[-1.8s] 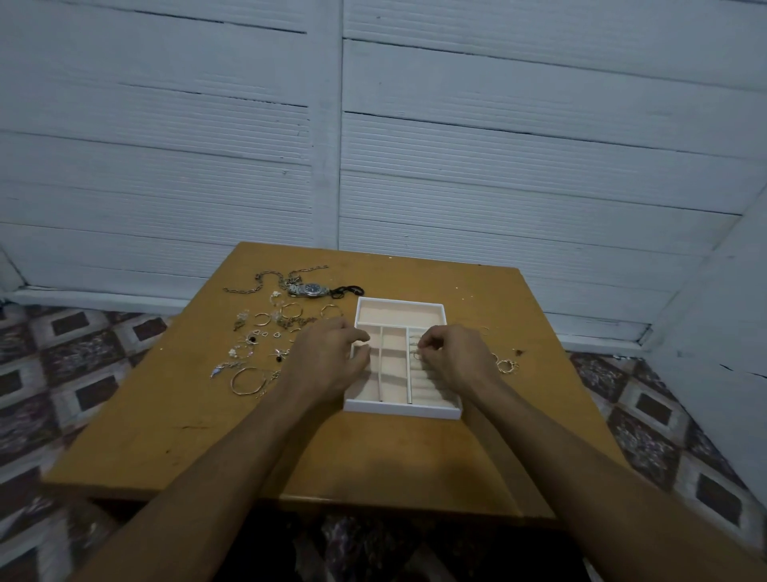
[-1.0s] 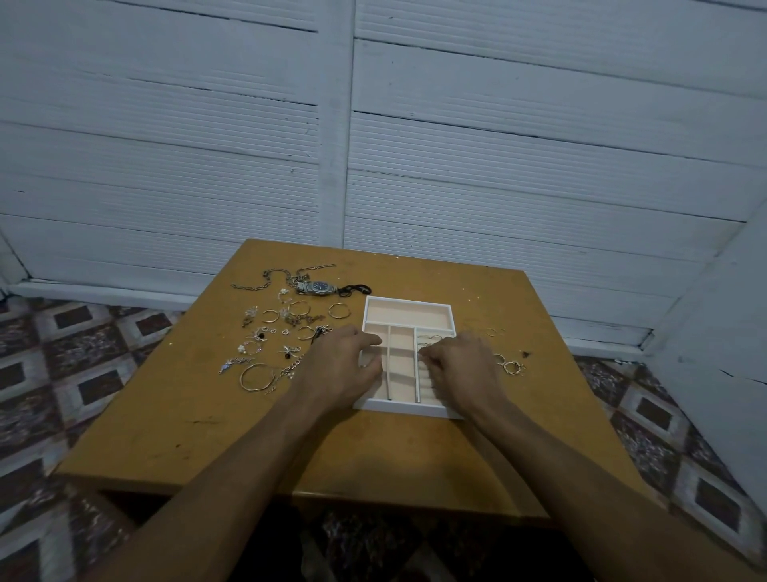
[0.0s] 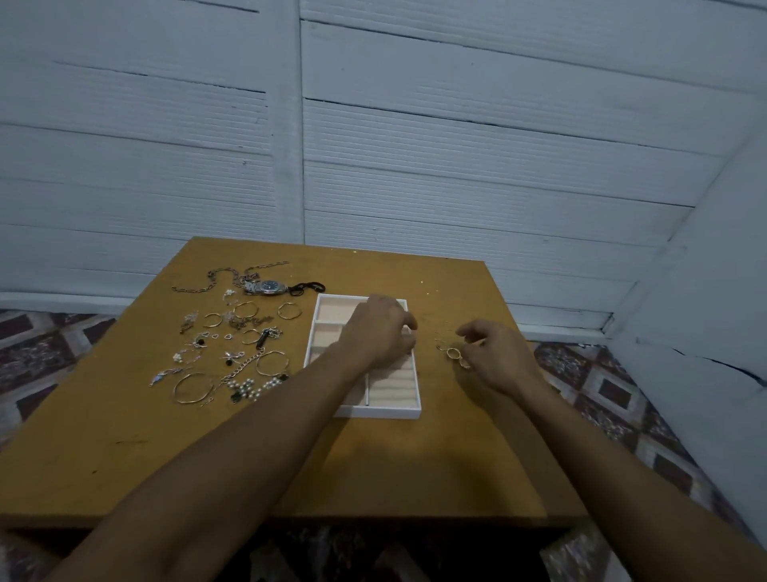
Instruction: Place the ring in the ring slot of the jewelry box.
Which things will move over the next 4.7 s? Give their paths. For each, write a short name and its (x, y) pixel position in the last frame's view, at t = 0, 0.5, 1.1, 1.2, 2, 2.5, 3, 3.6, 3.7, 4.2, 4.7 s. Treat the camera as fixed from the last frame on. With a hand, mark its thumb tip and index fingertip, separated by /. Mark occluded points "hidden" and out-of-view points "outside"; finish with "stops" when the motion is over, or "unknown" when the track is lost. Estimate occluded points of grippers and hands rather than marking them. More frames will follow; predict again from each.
small thin ring: hidden hidden (435, 324) (424, 314) (378, 340) (391, 352) (389, 354) (383, 355) stops
small thin ring: hidden hidden hidden hidden hidden (425, 339) (427, 339) (421, 347) (417, 349) (398, 356) (396, 356)
left hand: (418, 332)/(415, 321) (436, 330)/(439, 324) (439, 321)/(430, 317) (430, 309)/(420, 303) (379, 335)/(379, 331) (395, 343)/(396, 343) (387, 348)/(399, 343) (390, 357)/(405, 341) (388, 356)/(405, 340) (356, 348)/(368, 339) (354, 348)/(367, 337)
right hand: (461, 340)/(457, 329) (479, 347)/(475, 342) (468, 341)/(464, 340) (458, 339)/(458, 339) (435, 330)/(434, 334) (425, 333)/(433, 334) (428, 334)/(431, 337) (427, 342)/(425, 345) (423, 344)/(419, 348) (409, 349)/(399, 352) (404, 354)/(401, 346)

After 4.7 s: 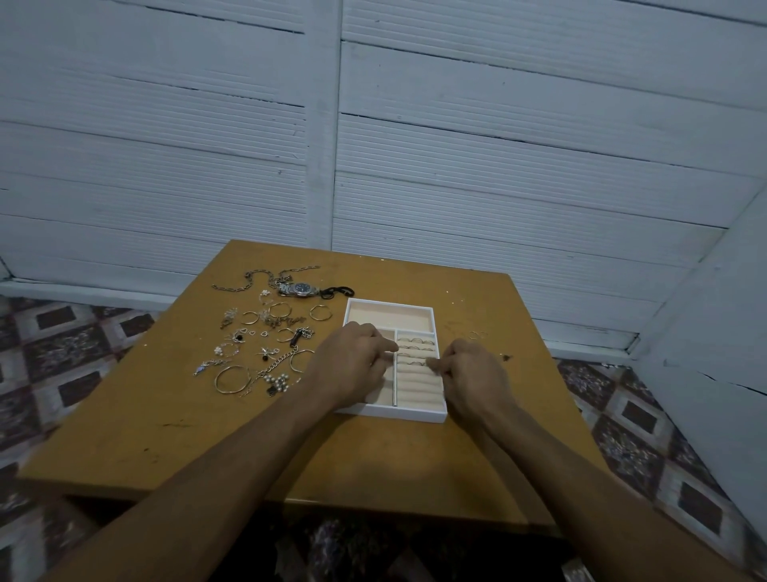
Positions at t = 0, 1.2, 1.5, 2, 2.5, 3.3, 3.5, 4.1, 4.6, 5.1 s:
chunky silver ring: hidden (480, 365) (471, 344) (420, 339) (405, 362) (404, 366) (405, 367) stops
large silver ring: (491, 371) (491, 371) (492, 371) (493, 371) (480, 373) (475, 380) (468, 383) (468, 387) (468, 386) (463, 378)
left hand: (386, 350)/(397, 341) (482, 360)/(481, 349) (473, 339)/(471, 333) (425, 337)/(424, 326) (406, 362)/(414, 353) (404, 356)/(412, 342) (408, 361)/(410, 352) (403, 364)/(408, 363) (409, 360)/(415, 356) (407, 361)/(409, 357)
right hand: (432, 360)/(428, 352) (509, 370)/(505, 359) (491, 367)/(493, 352) (489, 367)/(490, 363) (476, 372)/(478, 368) (472, 378)/(472, 373) (467, 380)/(467, 376) (464, 385)/(465, 381) (465, 386)/(467, 381) (461, 378)/(462, 375)

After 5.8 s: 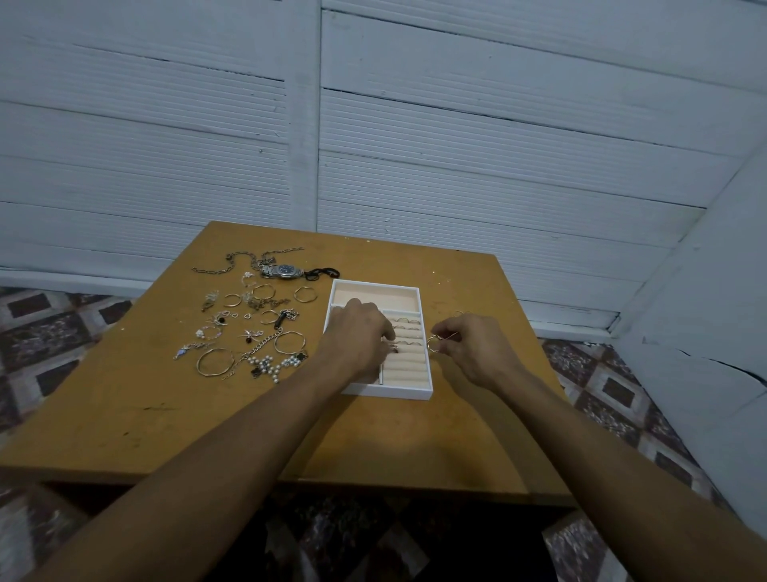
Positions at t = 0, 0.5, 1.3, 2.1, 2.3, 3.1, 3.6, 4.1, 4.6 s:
large silver ring: (434, 344) (417, 346) (412, 349) hidden hidden hidden hidden (416, 350) (416, 350)
small thin ring: hidden hidden hidden hidden hidden (484, 347) (473, 343) (407, 327) (394, 354)
small thin ring: hidden hidden hidden hidden hidden (491, 351) (491, 356) (473, 362) (448, 359)
left hand: (395, 339)/(395, 329) (366, 338)/(370, 335) (381, 341)/(380, 339) (433, 323)/(431, 322) (473, 330)/(467, 327) (488, 342)/(485, 340) (472, 339)/(471, 338) (409, 329)/(408, 325) (393, 348)/(395, 345)
right hand: (435, 339)/(432, 325) (426, 342)/(416, 337) (417, 346)/(412, 340) (478, 331)/(473, 315) (500, 349)/(496, 331) (493, 349)/(490, 352) (491, 353)/(500, 354) (474, 355)/(479, 358) (448, 359)/(452, 358)

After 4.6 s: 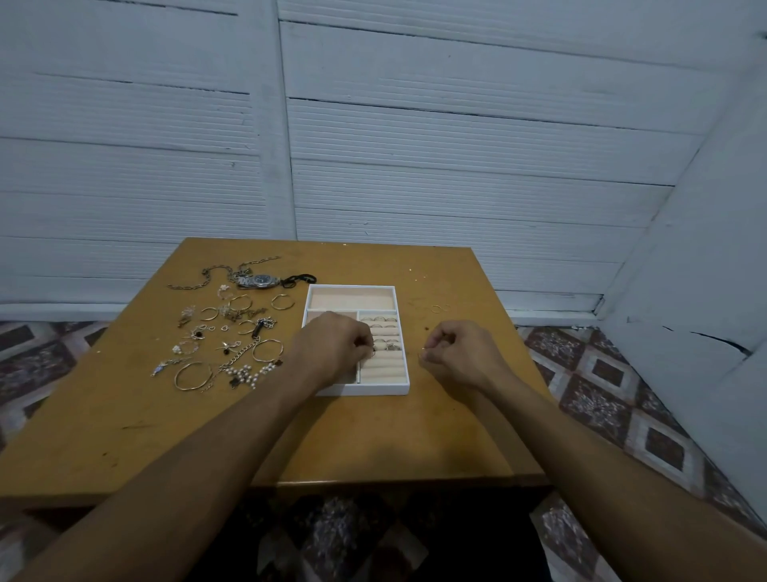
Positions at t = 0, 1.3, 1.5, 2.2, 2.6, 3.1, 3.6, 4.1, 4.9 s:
small thin ring: (423, 353) (409, 347) (400, 348) (395, 357) stops
small thin ring: hidden hidden hidden hidden hidden hidden hidden (436, 308) (379, 335)
left hand: (368, 346)/(371, 344) (359, 367)/(377, 342) (357, 368)/(376, 344) (358, 358)/(368, 348) (359, 352)/(369, 341) (410, 315)/(411, 303) (439, 304)/(430, 293) (436, 303)/(429, 297) (384, 331)/(373, 327)
right hand: (423, 353)/(427, 351) (411, 346)/(409, 350) (402, 345)/(400, 350) (403, 349)/(395, 343) (412, 350)/(399, 343) (471, 336)/(461, 321) (460, 311)/(460, 303) (449, 300)/(445, 299) (454, 310)/(456, 309)

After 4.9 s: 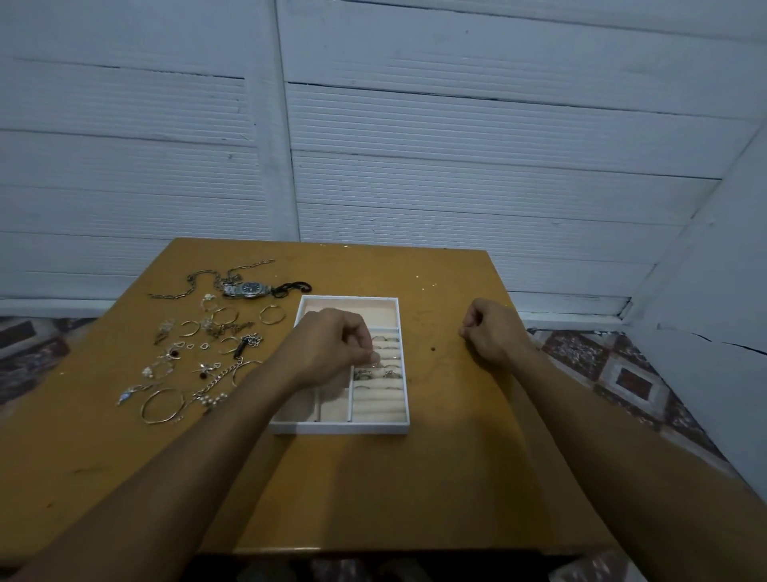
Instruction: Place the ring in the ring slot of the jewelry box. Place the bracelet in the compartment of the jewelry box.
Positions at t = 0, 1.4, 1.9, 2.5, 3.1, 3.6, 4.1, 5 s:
small thin ring: (375, 362) (363, 396) stops
small thin ring: (463, 332) (419, 380) (408, 381) (398, 386) (394, 395) hidden hidden hidden
left hand: (381, 359)/(369, 354) (364, 398)/(369, 381) (357, 399)/(373, 375) (336, 390)/(358, 373) (302, 392)/(332, 376) (304, 398)/(330, 380) (185, 396)/(199, 370) (168, 409)/(163, 371)
right hand: (465, 327)/(468, 327) (417, 379)/(417, 382) (411, 383)/(406, 386) (398, 383)/(393, 383) (404, 403)/(390, 393) (407, 404)/(390, 382) (296, 389)/(282, 372) (222, 373)/(236, 373)

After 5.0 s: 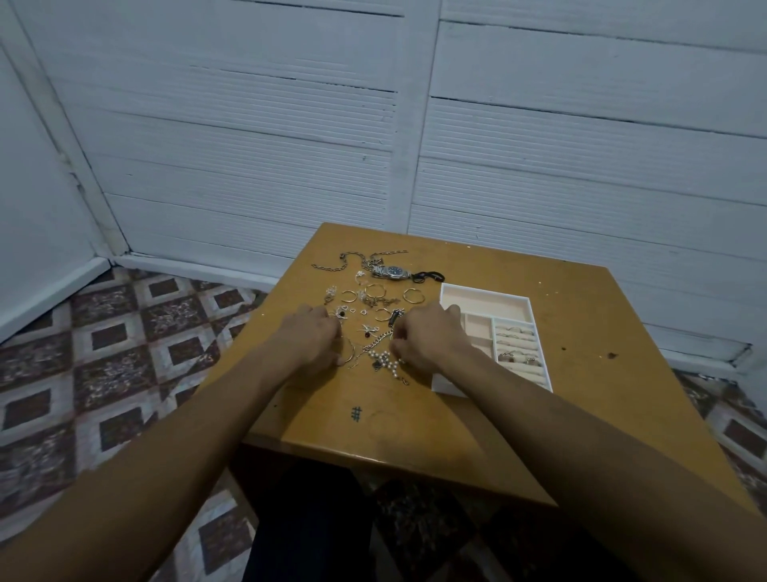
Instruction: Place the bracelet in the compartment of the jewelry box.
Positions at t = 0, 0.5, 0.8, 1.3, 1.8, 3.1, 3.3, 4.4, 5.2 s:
thin silver bangle: (395, 340) (405, 327) (446, 296) (504, 288) (513, 309) (512, 316) stops
large silver bangle: (340, 352) (341, 352) (339, 349) (384, 301) (469, 294) (512, 309) (512, 311) hidden (512, 311)
left hand: (347, 354)/(339, 325) (344, 357)/(341, 328) (343, 350)/(343, 326) (389, 298)/(391, 283) (455, 292)/(461, 282) (494, 306)/(500, 306) (497, 310)/(500, 306) (400, 278)/(396, 273) (390, 285)/(376, 289)
right hand: (390, 334)/(397, 337) (403, 328)/(407, 332) (435, 281)/(435, 289) (519, 279)/(513, 281) (525, 297)/(519, 302) (549, 306)/(543, 303) (552, 308)/(546, 307) (445, 289)/(439, 277) (420, 295)/(417, 290)

